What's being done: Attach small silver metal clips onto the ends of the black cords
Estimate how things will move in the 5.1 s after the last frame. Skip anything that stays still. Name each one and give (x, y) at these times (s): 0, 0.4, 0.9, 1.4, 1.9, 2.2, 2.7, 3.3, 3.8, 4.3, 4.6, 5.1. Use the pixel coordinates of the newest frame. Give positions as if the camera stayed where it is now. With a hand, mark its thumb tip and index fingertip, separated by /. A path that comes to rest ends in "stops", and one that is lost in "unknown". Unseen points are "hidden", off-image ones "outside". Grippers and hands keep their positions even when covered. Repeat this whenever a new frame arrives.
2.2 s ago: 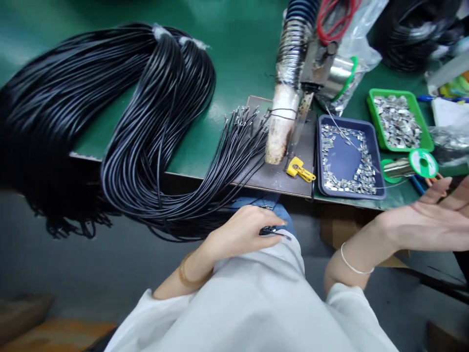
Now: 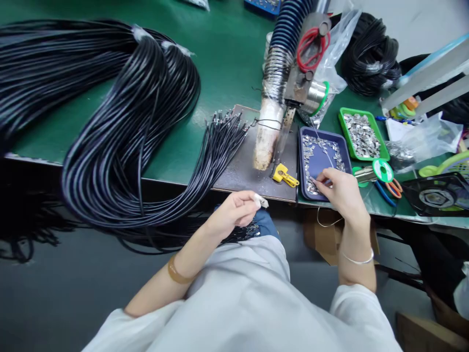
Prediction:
thin solder wire: (326, 156) (328, 223) (344, 210) (339, 216) (338, 219) (340, 216) (339, 213) (333, 216) stops
black cord: (248, 201) (258, 201) (258, 196) (257, 198) (266, 193) (265, 203) (255, 194) (254, 186) (255, 182) stops
small silver metal clip: hidden (321, 171) (284, 185) (275, 190) (275, 188) (279, 189) (272, 191) (272, 183) stops
left hand: (264, 205)/(265, 208) (277, 202)/(274, 201) (273, 192)/(273, 195) (273, 197)/(274, 196) (272, 196)/(274, 194) (278, 197)/(277, 204) (275, 194)/(272, 195) (271, 185)/(270, 187) (270, 180)/(271, 180) stops
right hand: (317, 182)/(320, 186) (324, 175)/(326, 176) (289, 191)/(292, 194) (278, 193)/(275, 191) (280, 195)/(277, 191) (280, 195)/(280, 194) (281, 196)/(282, 197) (276, 193)/(276, 193) (276, 185)/(276, 185) (276, 185)/(276, 185) (275, 188)/(277, 189) (276, 188)/(278, 189)

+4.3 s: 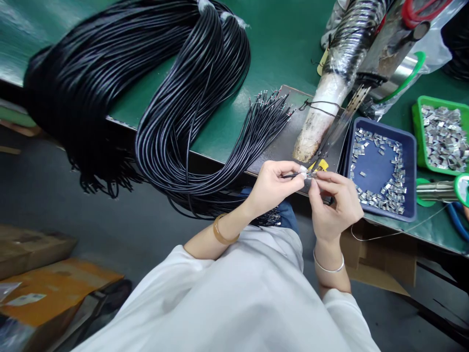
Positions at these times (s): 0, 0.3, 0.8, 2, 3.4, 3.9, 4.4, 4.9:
yellow plastic clamp: (321, 166) (321, 166) (321, 166) (330, 177) (325, 178) stops
thin solder wire: (381, 237) (381, 236) (384, 238) (403, 241) (388, 238) (385, 238) (386, 240) (396, 238)
black cord: (290, 176) (290, 176) (290, 175) (270, 222) (291, 173) (291, 178) (292, 189) (289, 189)
small silver metal clip: (310, 175) (311, 177) (311, 176) (284, 235) (312, 174) (311, 178) (309, 183) (309, 182)
left hand: (308, 178)/(308, 177) (308, 180)/(308, 179) (309, 179)/(309, 178) (278, 228)/(283, 236) (313, 175)/(309, 178) (310, 181)/(308, 183) (305, 189)/(308, 189) (307, 189)/(309, 186)
right hand: (313, 183)/(314, 183) (312, 187)/(315, 188) (313, 187)/(317, 189) (322, 190)/(335, 205) (317, 183)/(316, 186) (320, 189)/(323, 190) (311, 191)/(309, 188) (332, 193)/(337, 183)

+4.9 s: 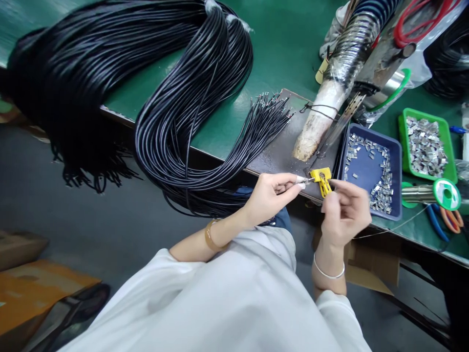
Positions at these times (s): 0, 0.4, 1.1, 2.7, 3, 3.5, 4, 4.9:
thin solder wire: (385, 232) (377, 233) (376, 232) (348, 230) (346, 229) (346, 228) (414, 218) (386, 234)
black cord: (287, 187) (288, 178) (289, 175) (281, 206) hidden hidden hidden hidden
black cord: hidden hidden hidden hidden hidden (245, 163) (294, 195) (290, 187)
small silver metal clip: hidden hidden hidden hidden hidden hidden (333, 185) (312, 183)
left hand: (305, 187)/(307, 185) (308, 181)/(306, 182) (309, 177)/(304, 180) (292, 210)/(296, 210) (257, 139)/(252, 135) (251, 157)/(259, 149) (313, 199)/(315, 198) (307, 189)/(305, 198)
right hand: (329, 191)/(333, 182) (313, 188)/(317, 189) (313, 185)/(318, 187) (386, 194)/(390, 200) (355, 178)/(361, 179) (360, 174)/(366, 177) (340, 188)/(349, 194) (314, 188)/(314, 186)

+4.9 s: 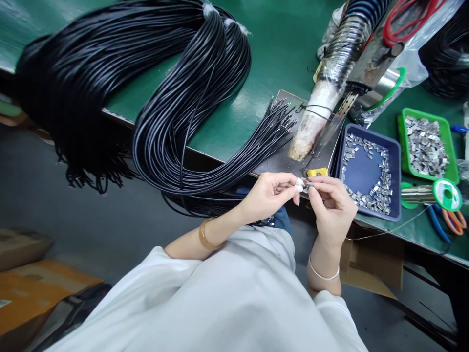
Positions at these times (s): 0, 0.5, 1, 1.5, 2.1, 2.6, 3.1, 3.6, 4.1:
thin solder wire: (381, 234) (379, 234) (380, 231) (376, 231) (369, 232) (369, 231) (372, 230) (370, 230) (377, 228)
black cord: (286, 187) (290, 194) (284, 184) (281, 178) (285, 172) (285, 173) (283, 174) (284, 171) (286, 181)
small silver metal clip: (307, 183) (307, 188) (304, 187) (303, 180) (304, 173) (304, 174) (303, 175) (305, 172) (307, 180)
left hand: (302, 188)/(301, 198) (302, 193)/(306, 192) (305, 189)/(301, 190) (301, 181)/(299, 186) (304, 175)/(305, 177) (300, 176)/(303, 179) (298, 177)/(301, 181) (303, 172)/(306, 177) (305, 182)/(303, 189)
right hand: (310, 188)/(309, 186) (310, 191)/(309, 189) (320, 192)/(319, 187) (308, 192)/(311, 193) (306, 187)/(308, 185) (306, 186)/(308, 186) (304, 189)/(307, 189) (307, 184)/(306, 182) (331, 190)/(334, 187)

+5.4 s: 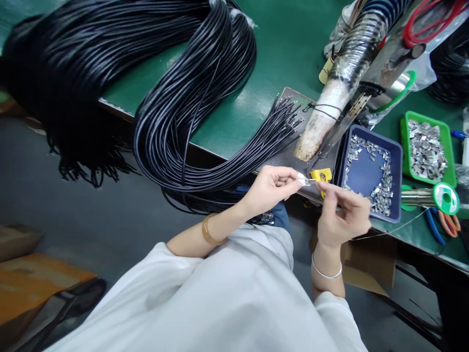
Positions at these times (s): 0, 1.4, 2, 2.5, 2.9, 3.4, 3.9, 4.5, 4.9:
thin solder wire: (388, 232) (346, 229) (343, 229) (362, 150) (403, 229) (384, 235) (379, 236) (383, 234) (379, 238)
black cord: (286, 181) (280, 203) hidden hidden hidden hidden hidden hidden hidden
pair of black cords: hidden hidden (252, 130) (293, 169) (293, 178) (291, 180) (291, 186) (293, 183) (291, 187)
small silver metal clip: hidden hidden hidden (370, 177) (330, 184) (311, 182) (309, 182) (317, 183) (309, 184)
left hand: (307, 184)/(304, 188) (292, 207)/(292, 205) (253, 141)/(255, 124) (295, 179)/(296, 176) (308, 184)/(301, 191) (312, 187)/(301, 189) (308, 195)/(305, 195) (312, 191)/(301, 193) (308, 194)/(303, 193)
right hand: (327, 191)/(334, 189) (369, 194)/(378, 204) (350, 181)/(352, 181) (366, 181)/(372, 185) (329, 191)/(334, 191) (313, 189)/(312, 187) (311, 190)/(311, 189) (320, 190)/(320, 187) (311, 190)/(310, 188)

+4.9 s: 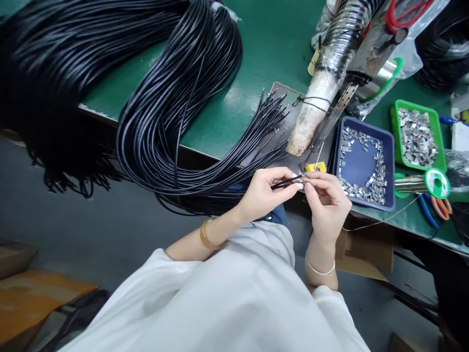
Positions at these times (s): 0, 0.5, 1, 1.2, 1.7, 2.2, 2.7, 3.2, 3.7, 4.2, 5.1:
thin solder wire: (374, 226) (376, 221) (377, 219) (379, 218) (378, 217) (377, 220) (379, 222) (380, 221) (371, 223) (370, 223) (374, 221)
pair of black cords: (286, 183) (294, 185) (285, 185) (288, 187) (282, 177) (284, 182) (285, 176) (285, 169) (285, 165) (285, 164) (285, 176)
left hand: (303, 188)/(298, 188) (299, 188)/(301, 191) (301, 190)/(300, 192) (304, 189)/(300, 191) (306, 184)/(301, 185) (303, 188)/(303, 190) (305, 183)/(299, 187) (303, 178)/(301, 180) (303, 170)/(301, 172) (303, 171)/(302, 172) (303, 184)/(298, 186)
right hand: (306, 184)/(305, 183) (309, 185)/(307, 185) (306, 187)/(305, 188) (307, 188)/(308, 190) (316, 191)/(318, 188) (305, 188)/(306, 186) (312, 191)/(313, 191) (306, 188)/(307, 190) (305, 181)/(306, 179) (305, 179)/(306, 179) (310, 179)/(309, 176)

